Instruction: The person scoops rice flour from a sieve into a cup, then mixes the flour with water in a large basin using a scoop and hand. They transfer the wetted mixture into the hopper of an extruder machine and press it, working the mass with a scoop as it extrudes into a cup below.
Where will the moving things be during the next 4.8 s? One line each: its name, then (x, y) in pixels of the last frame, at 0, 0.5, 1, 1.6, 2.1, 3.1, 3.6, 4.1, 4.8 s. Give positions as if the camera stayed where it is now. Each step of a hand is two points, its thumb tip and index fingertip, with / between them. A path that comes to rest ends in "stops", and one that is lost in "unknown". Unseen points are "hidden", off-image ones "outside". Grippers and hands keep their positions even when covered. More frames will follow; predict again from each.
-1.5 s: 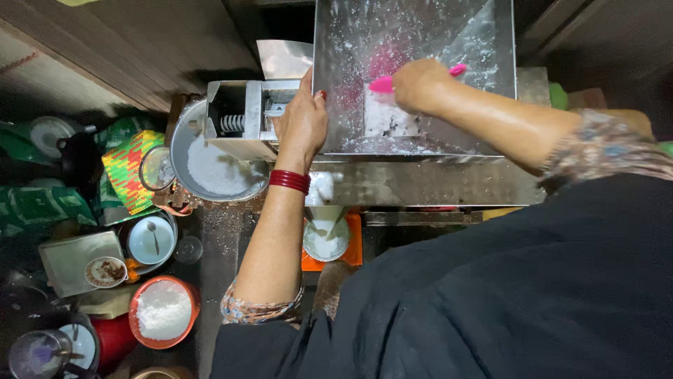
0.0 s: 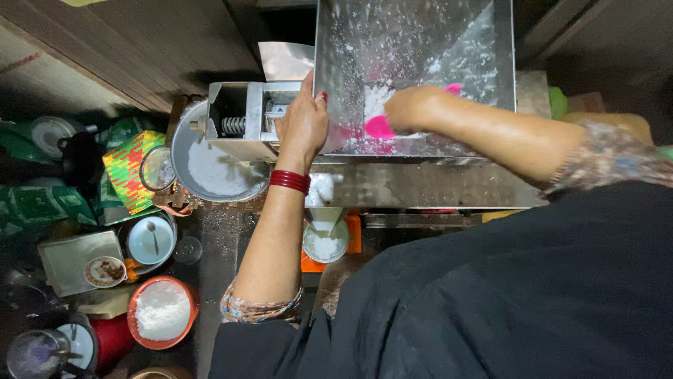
pink plastic scoop: (405, 113) (403, 83) (398, 93) (410, 98) (423, 84) hidden hidden hidden (282, 208)
right hand: (405, 123)/(406, 120) (413, 105)/(414, 103) (404, 111)/(390, 97) (414, 102)/(417, 103) (418, 106)/(422, 107) unknown

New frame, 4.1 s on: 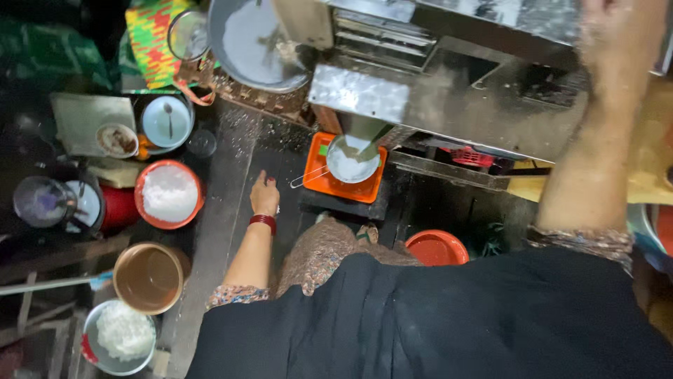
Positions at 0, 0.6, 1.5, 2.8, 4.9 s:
pink plastic scoop: hidden (312, 118) (317, 96) (306, 90) hidden
left hand: (272, 174)/(262, 166) (278, 137)/(267, 128) (280, 123)/(253, 93) (278, 124)/(253, 93) outside
right hand: (604, 3)/outside (327, 129)/(318, 126) (304, 98)/(317, 87) (301, 78)/(299, 80) (597, 13)/(610, 0)

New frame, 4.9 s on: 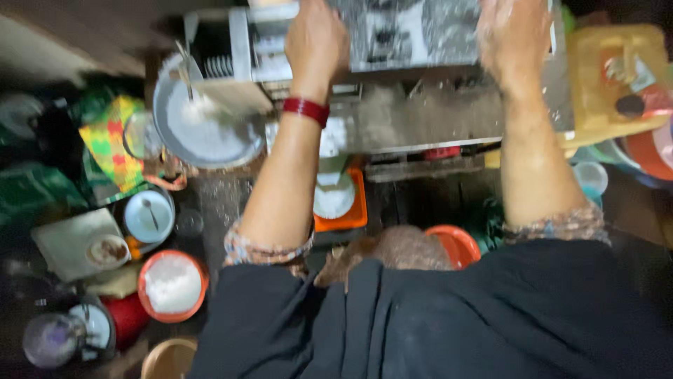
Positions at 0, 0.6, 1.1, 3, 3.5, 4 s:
pink plastic scoop: hidden outside (412, 30) hidden (373, 137) (502, 258)
left hand: (335, 14)/outside (333, 49)/outside (309, 71)/(276, 13) (268, 309)/(244, 301) (271, 293)/(250, 279) (323, 291)/(307, 271)
right hand: outside (468, 45)/outside (437, 77)/(434, 21) unknown

